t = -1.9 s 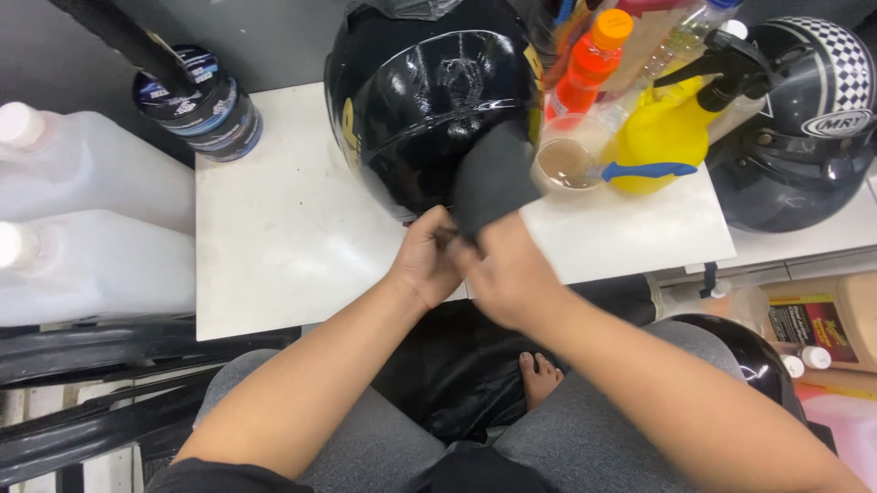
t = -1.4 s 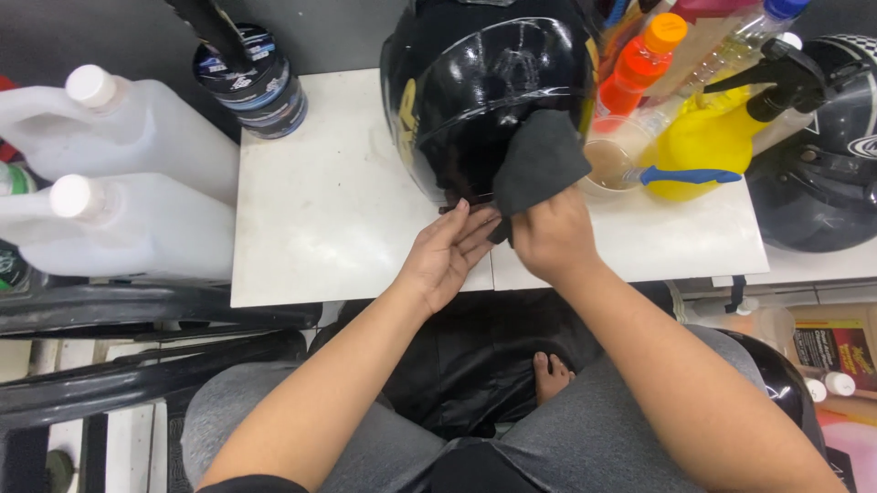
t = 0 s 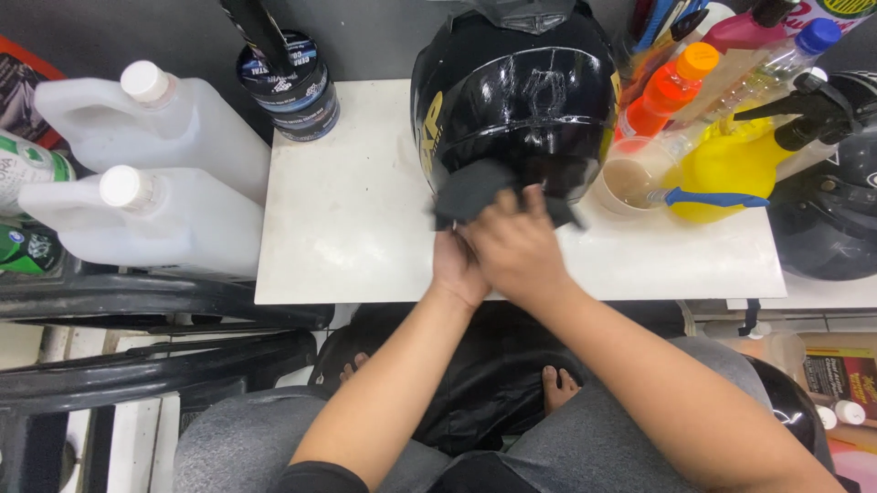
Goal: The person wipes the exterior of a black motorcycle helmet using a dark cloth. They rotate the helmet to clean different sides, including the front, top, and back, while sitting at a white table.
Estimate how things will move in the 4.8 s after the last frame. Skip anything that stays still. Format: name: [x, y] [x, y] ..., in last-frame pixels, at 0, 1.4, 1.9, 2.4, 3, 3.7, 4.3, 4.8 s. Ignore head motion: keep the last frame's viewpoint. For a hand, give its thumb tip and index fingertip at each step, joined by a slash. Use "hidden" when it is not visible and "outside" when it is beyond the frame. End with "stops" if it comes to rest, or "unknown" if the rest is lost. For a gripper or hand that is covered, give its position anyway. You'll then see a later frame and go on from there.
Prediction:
glossy black helmet with gold lettering: [514, 110] [505, 101] [507, 102] [511, 103] [500, 101] [484, 98] stops
dark cloth: [491, 196] [583, 151] [470, 171] [570, 186] [551, 198] [563, 224] [551, 228] [581, 247]
left hand: [434, 187]/[486, 185] [417, 177]/[461, 183] [428, 191]/[460, 188] [416, 178]/[462, 180] [395, 168]/[437, 174] [553, 229]/[565, 225] [554, 241]/[495, 221] [562, 258]/[546, 255]
right hand: [471, 225]/[466, 224] [517, 189]/[536, 153] [473, 199]/[471, 180] [588, 157]/[591, 140] [580, 166]/[581, 156] [554, 220]/[556, 179] [594, 202]/[589, 212] [605, 210]/[588, 206]

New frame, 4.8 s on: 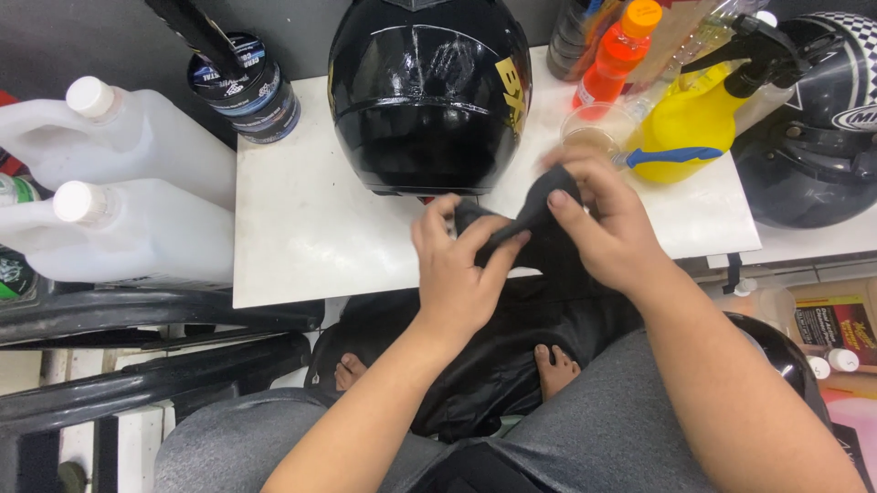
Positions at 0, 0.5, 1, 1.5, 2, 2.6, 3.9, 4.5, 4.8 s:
glossy black helmet with gold lettering: [429, 88] [429, 88] [429, 88] [416, 99] [416, 98] [415, 102] [406, 97] stops
dark cloth: [537, 226] [447, 142] [454, 85] [421, 101] [419, 61] [405, 67] [391, 63] [393, 75] [381, 90]
left hand: [521, 238]/[506, 237] [479, 186]/[476, 141] [501, 114]/[508, 42] [484, 123]/[477, 54] [479, 81]/outside [469, 90]/[452, 15] [459, 53]/outside [422, 63]/[405, 1] [422, 92]/[373, 24]
right hand: [553, 186]/[539, 184] [486, 142]/[488, 108] [505, 180]/[459, 209] [509, 150]/[459, 143] [508, 144]/[462, 133] [508, 147]/[467, 131] [511, 149]/[475, 137] [514, 149]/[479, 133] [507, 145]/[470, 128]

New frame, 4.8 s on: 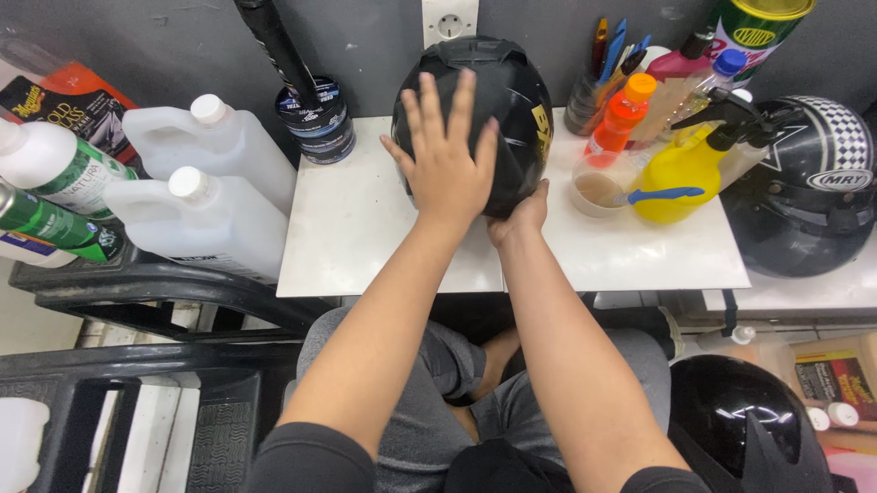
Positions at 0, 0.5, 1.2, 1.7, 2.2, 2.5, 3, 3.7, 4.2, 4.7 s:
glossy black helmet with gold lettering: [473, 129] [476, 123] [477, 129] [490, 123] [494, 127] [488, 130] [499, 129] [504, 124] stops
dark cloth: [463, 120] [472, 96] [495, 114] [460, 121] [466, 112] [470, 125] [465, 131] [458, 126] [475, 112] [447, 148]
left hand: [494, 124]/[467, 74] [494, 94]/[489, 51] [526, 141]/[543, 95] [462, 100]/[449, 63] [465, 88]/[450, 61] [506, 118]/[489, 66] [454, 97]/[430, 89] [441, 87]/[430, 81] [479, 82]/[469, 55] [439, 133]/[426, 102]
right hand: [547, 179]/[516, 164] [550, 174]/[520, 163] [552, 175]/[528, 152] [554, 173]/[531, 151] [550, 168]/[524, 155] [549, 168]/[523, 158] [567, 167]/[540, 160] [567, 158]/[547, 162] [573, 158]/[556, 167] [569, 152]/[555, 167]

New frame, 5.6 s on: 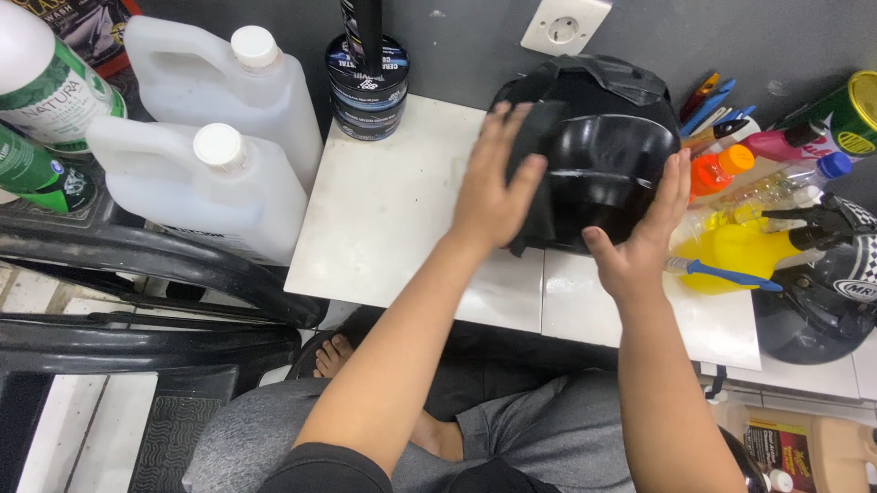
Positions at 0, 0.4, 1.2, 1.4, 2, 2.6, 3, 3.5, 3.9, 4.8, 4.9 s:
glossy black helmet with gold lettering: [586, 153] [579, 152] [602, 162] [602, 162] [589, 157] [587, 158] [596, 153] [587, 156] [568, 158] [574, 174] [576, 173]
dark cloth: [532, 164] [622, 144] [617, 161] [594, 166] [615, 163] [629, 188] [664, 138] [638, 127] [583, 190] [596, 186] [623, 189]
left hand: [538, 154]/[523, 102] [659, 168]/[669, 108] [623, 149]/[633, 94] [489, 148]/[488, 131] [480, 185]/[534, 172] [477, 174]/[520, 166] [482, 179]/[514, 168] [476, 179]/[517, 166] [456, 169]/[506, 150] [456, 165]/[505, 149] [464, 162]/[519, 149]
right hand: [576, 234]/[675, 157] [615, 208]/[671, 171] [615, 205]/[669, 158] [563, 176]/[590, 125] [558, 166]/[610, 120] [589, 194]/[635, 153] [683, 142]/[685, 112] [634, 139]/[643, 98] [571, 205]/[590, 165] [572, 194]/[579, 156] [621, 176]/[634, 137]

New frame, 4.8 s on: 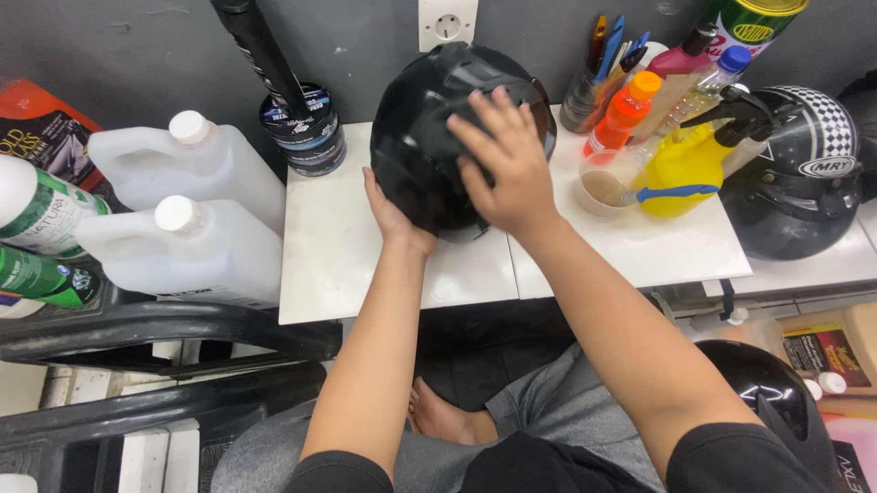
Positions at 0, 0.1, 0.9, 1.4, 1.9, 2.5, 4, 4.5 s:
dark cloth: [480, 144] [506, 139] [522, 159] [484, 132] [479, 110] [496, 196] [514, 161] [527, 151]
left hand: [367, 166]/[412, 139] [372, 161]/[423, 134] [372, 160]/[414, 147] [374, 158]/[425, 143] [383, 162]/[432, 152] [380, 163]/[422, 158] [415, 173]/[438, 154] [377, 143]/[397, 136]
right hand: [464, 158]/[452, 122] [499, 128]/[496, 91] [528, 154]/[542, 118] [472, 120]/[458, 91] [451, 127]/[436, 109] [489, 214]/[498, 182] [507, 181]/[524, 141] [528, 165]/[540, 129]

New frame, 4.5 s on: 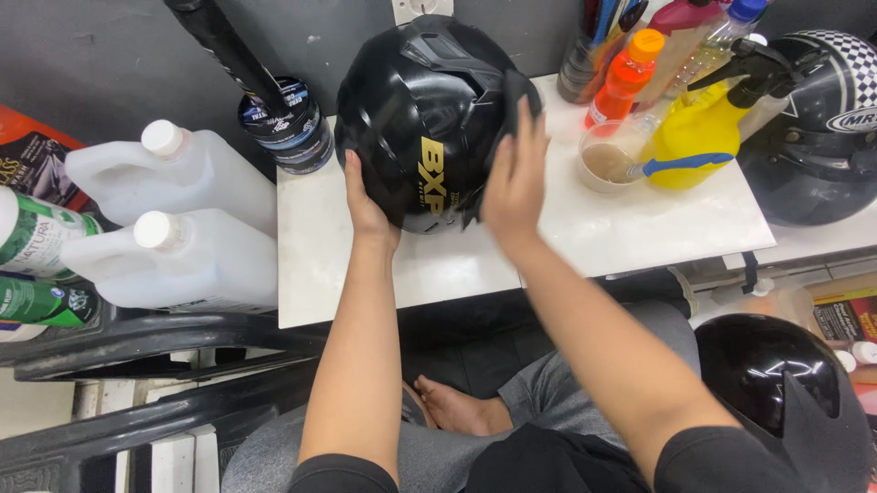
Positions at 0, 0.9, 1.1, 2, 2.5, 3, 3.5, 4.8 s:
dark cloth: [510, 130] [433, 135] [425, 100] [438, 117] [438, 89] [416, 168] [397, 158] [393, 165]
left hand: [347, 138]/[374, 126] [356, 154]/[381, 130] [356, 155]/[384, 134] [359, 176]/[385, 167] [385, 178]/[437, 169] [384, 156]/[374, 124] [470, 155]/[422, 109] [433, 135]/[402, 98]
right hand: [511, 146]/[522, 106] [406, 149]/[394, 107] [401, 107]/[388, 65] [426, 141]/[423, 96] [411, 99]/[399, 55] [419, 181]/[393, 124] outside [410, 23]/[401, 30]

